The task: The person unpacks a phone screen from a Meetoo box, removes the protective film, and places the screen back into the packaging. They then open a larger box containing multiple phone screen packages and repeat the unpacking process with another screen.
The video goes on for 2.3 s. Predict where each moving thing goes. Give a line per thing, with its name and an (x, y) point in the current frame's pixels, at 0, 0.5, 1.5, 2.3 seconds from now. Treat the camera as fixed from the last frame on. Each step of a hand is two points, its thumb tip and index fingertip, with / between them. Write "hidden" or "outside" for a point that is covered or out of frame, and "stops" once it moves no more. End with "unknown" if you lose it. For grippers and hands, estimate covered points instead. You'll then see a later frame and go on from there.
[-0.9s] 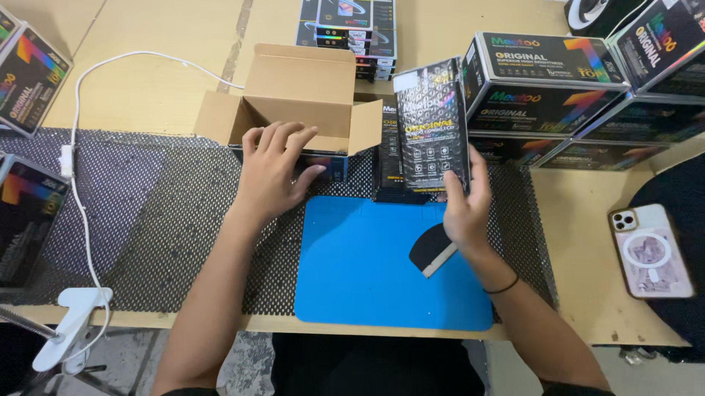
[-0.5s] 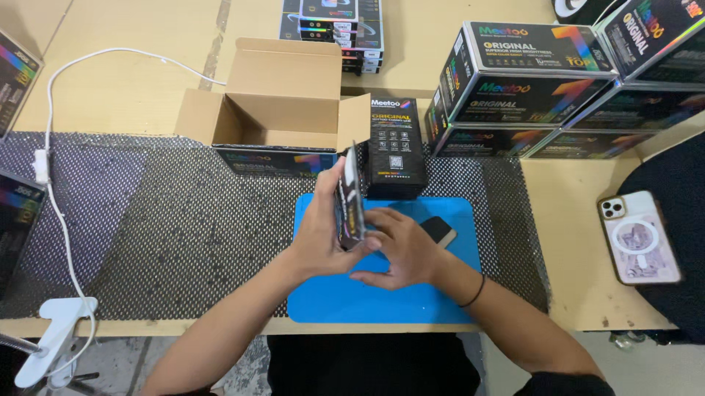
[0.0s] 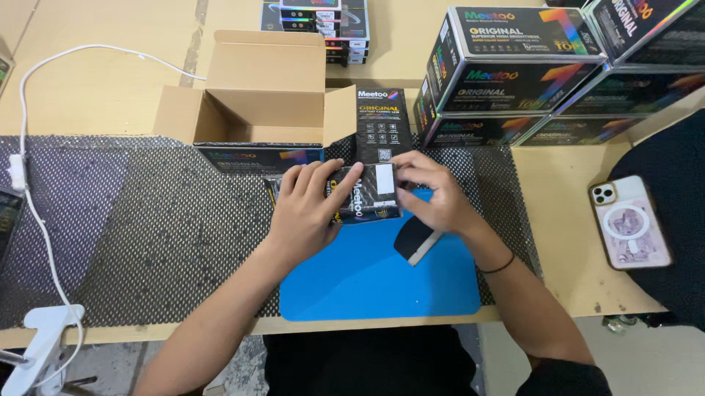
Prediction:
black Meetoo screen package: (336, 196) (348, 205) (352, 245) (352, 245)
phone screen with flex cable: hidden (464, 151) (346, 162) (375, 146)
left hand: (336, 204)/(362, 169) (367, 252)/(363, 182) (336, 187)/(340, 164) (367, 220)/(378, 227)
right hand: (392, 191)/(392, 188) (517, 117)/(503, 123) (367, 213)/(364, 225) (400, 193)/(389, 208)

